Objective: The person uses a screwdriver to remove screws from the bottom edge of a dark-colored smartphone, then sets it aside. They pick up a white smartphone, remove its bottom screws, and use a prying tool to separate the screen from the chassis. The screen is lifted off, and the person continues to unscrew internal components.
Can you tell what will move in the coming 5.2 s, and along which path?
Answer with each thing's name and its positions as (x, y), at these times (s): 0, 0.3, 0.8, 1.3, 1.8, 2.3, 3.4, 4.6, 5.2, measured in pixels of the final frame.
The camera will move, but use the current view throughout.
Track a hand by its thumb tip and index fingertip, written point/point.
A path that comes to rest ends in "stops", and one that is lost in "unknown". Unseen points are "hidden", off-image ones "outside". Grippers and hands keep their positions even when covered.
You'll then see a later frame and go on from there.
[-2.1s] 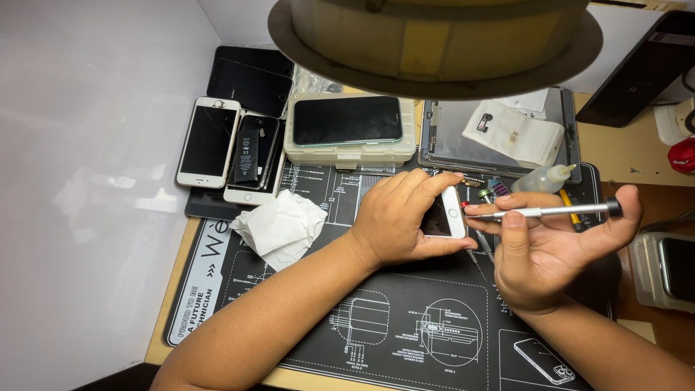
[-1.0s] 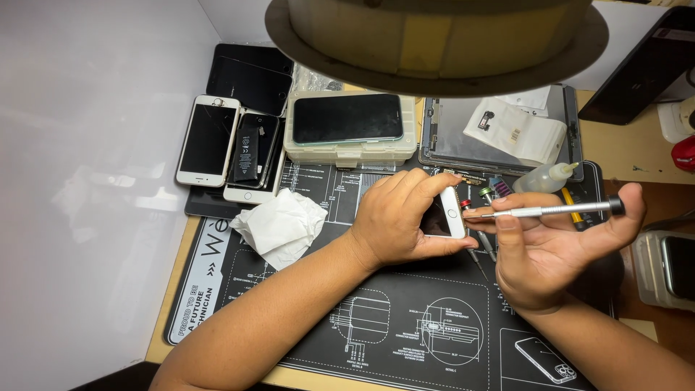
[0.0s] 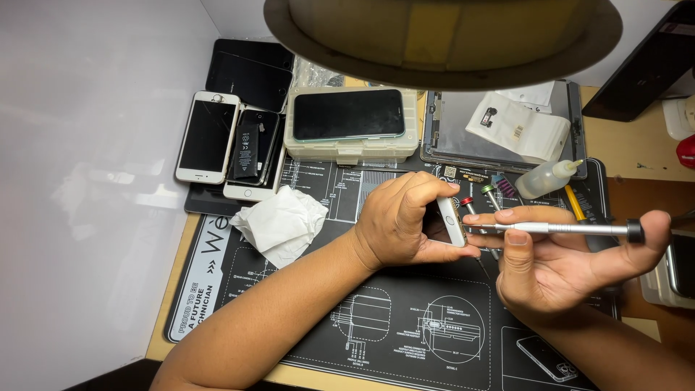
white smartphone: (442, 222) (443, 220) (446, 221) (447, 222) (449, 219) (448, 217) (451, 214) (451, 215) (438, 207)
silver screwdriver with black cap: (557, 228) (557, 228) (560, 228) (561, 220) (562, 212) (561, 209) (561, 200) (562, 197) (497, 197)
left hand: (476, 256)/(449, 185) (476, 257)/(450, 184) (482, 252)/(452, 186) (483, 249)/(454, 184) (484, 248)/(456, 182) (483, 243)/(455, 180) (487, 240)/(460, 178) (488, 241)/(462, 178) (470, 221)/(448, 167)
right hand: (524, 223)/(648, 213) (525, 224)/(653, 213) (512, 222)/(646, 216) (529, 220)/(637, 199) (526, 214)/(642, 195) (531, 214)/(632, 184) (524, 196)/(637, 170) (545, 201)/(648, 164) (485, 202)/(464, 192)

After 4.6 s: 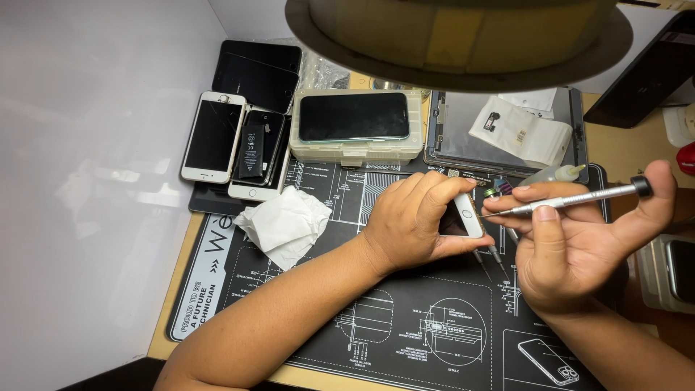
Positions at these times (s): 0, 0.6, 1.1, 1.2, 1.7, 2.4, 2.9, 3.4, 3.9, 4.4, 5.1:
white smartphone: (456, 217) (443, 209) (445, 211) (445, 210) (413, 182) (413, 182) (416, 185) (428, 207) (429, 215) stops
silver screwdriver with black cap: (566, 201) (501, 200) (495, 203) (491, 204) (474, 211) (463, 200) (488, 196) (562, 215) (576, 188) (528, 202) (522, 203)
left hand: (492, 244)/(467, 181) (474, 224)/(454, 170) (469, 218)/(452, 174) (465, 220)/(455, 171) (443, 188)/(415, 139) (445, 191)/(415, 142) (448, 195)/(420, 145) (472, 226)/(435, 169) (469, 230)/(429, 184) (469, 229)/(433, 185) (471, 223)/(434, 184)
right hand: (549, 205)/(651, 170) (489, 205)/(468, 195) (467, 208)/(466, 206) (473, 204)/(468, 201) (472, 219)/(472, 211) (467, 204)/(465, 200) (480, 194)/(474, 191) (563, 210)/(547, 205) (531, 188)/(668, 148) (488, 203)/(610, 186) (477, 205)/(596, 191)

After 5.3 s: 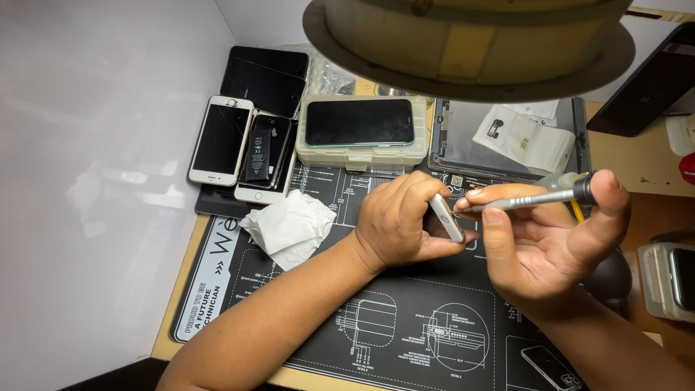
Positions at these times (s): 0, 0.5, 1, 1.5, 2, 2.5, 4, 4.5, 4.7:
silver screwdriver with black cap: (526, 201) (531, 209) (532, 196) (534, 186) (535, 182) (537, 180) (538, 174) (517, 187) (500, 204)
left hand: (475, 230)/(438, 189) (476, 230)/(445, 188) (478, 227)/(441, 187) (478, 226)/(441, 182) (480, 227)/(443, 183) (481, 225)/(445, 184) (481, 224)/(450, 180) (482, 228)/(451, 181) (465, 215)/(452, 181)
right hand: (491, 214)/(605, 182) (486, 209)/(598, 190) (496, 200)/(602, 171) (497, 195)/(609, 154) (508, 193)/(614, 148) (501, 187)/(610, 144) (511, 187)/(609, 134) (522, 203)/(485, 180) (467, 203)/(520, 232)

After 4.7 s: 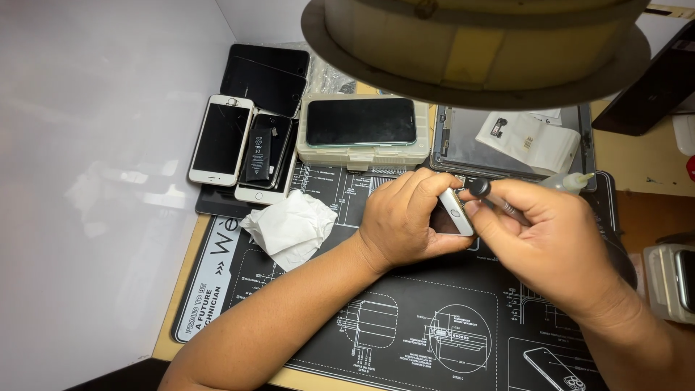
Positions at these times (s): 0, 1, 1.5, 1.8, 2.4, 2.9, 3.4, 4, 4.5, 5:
white smartphone: (447, 215) (426, 199) (425, 199) (424, 200) (421, 200) (421, 200) (422, 198) (422, 201) (424, 199) (427, 196)
silver screwdriver with black cap: (504, 205) (474, 203) (467, 202) (479, 195) hidden hidden hidden hidden hidden hidden
flat black prying tool with gold lettering: (477, 186) (477, 186) (477, 186) (477, 186) (477, 186) (477, 186) (476, 184) (467, 180) (486, 165) (506, 176)
left hand: (468, 216)/(454, 181) (466, 211)/(427, 163) (462, 215)/(427, 169) (465, 211)/(426, 168) (463, 230)/(406, 165) (464, 230)/(408, 166) (465, 227)/(409, 162) (452, 221)/(411, 164) (460, 214)/(407, 164) (464, 211)/(416, 164)
right hand: (470, 204)/(524, 234) (466, 212)/(474, 216) (463, 210)/(467, 210) (470, 201)/(475, 206) (550, 233)/(538, 224) (503, 204)/(518, 209) (484, 191)/(495, 198) (489, 188)/(499, 197) (503, 177)/(498, 171) (492, 198)/(495, 176)

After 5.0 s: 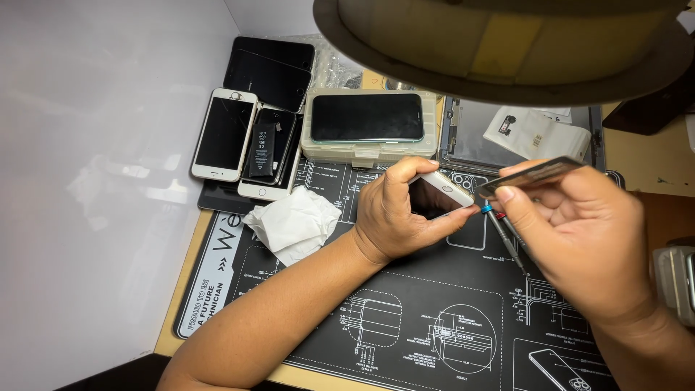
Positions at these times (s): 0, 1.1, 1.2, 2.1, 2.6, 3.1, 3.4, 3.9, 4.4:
white smartphone: (435, 195) (437, 195) (437, 194) (448, 198) (455, 189) (441, 181) (423, 169) (421, 169) (452, 193)
flat black prying tool with gold lettering: (529, 177) (508, 194) (509, 191) (517, 199) (519, 192) (520, 199) (517, 202) (508, 207) (508, 201)
left hand: (473, 211)/(425, 162) (472, 208)/(425, 161) (474, 208)/(425, 163) (479, 214)/(444, 172) (449, 190)/(450, 180) (459, 190)/(455, 179) (456, 192)/(458, 178) (460, 189)/(458, 178) (456, 187)/(452, 178)
right hand: (503, 198)/(507, 176) (492, 201)/(494, 190) (488, 202)/(493, 189) (482, 202)/(481, 189) (475, 195)/(478, 180) (476, 200)/(480, 188) (474, 204)/(483, 190) (472, 206)/(475, 194) (471, 205)/(473, 194)

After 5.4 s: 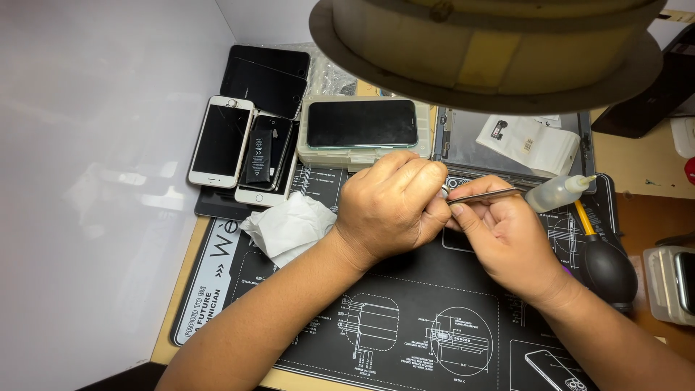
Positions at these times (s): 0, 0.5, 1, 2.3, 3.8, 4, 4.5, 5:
white smartphone: (443, 194) (446, 195) (445, 194) (433, 197) (427, 203) (428, 203) (432, 203) (435, 204)
flat black prying tool with gold lettering: (485, 197) (482, 215) (482, 204) (465, 225) (471, 254) (474, 258) (479, 260) (488, 257)
left hand: (437, 186)/(435, 183) (439, 187)/(436, 183) (433, 188)/(434, 185) (428, 186)/(429, 183) (405, 167)/(413, 178) (410, 169)/(415, 183) (403, 177)/(408, 187) (400, 188)/(401, 195)
right hand: (459, 206)/(453, 196) (450, 217)/(448, 208) (455, 213)/(446, 202) (460, 214)/(437, 192) (456, 231)/(442, 213) (458, 232)/(444, 214) (461, 238)/(455, 214) (473, 228)/(464, 210)

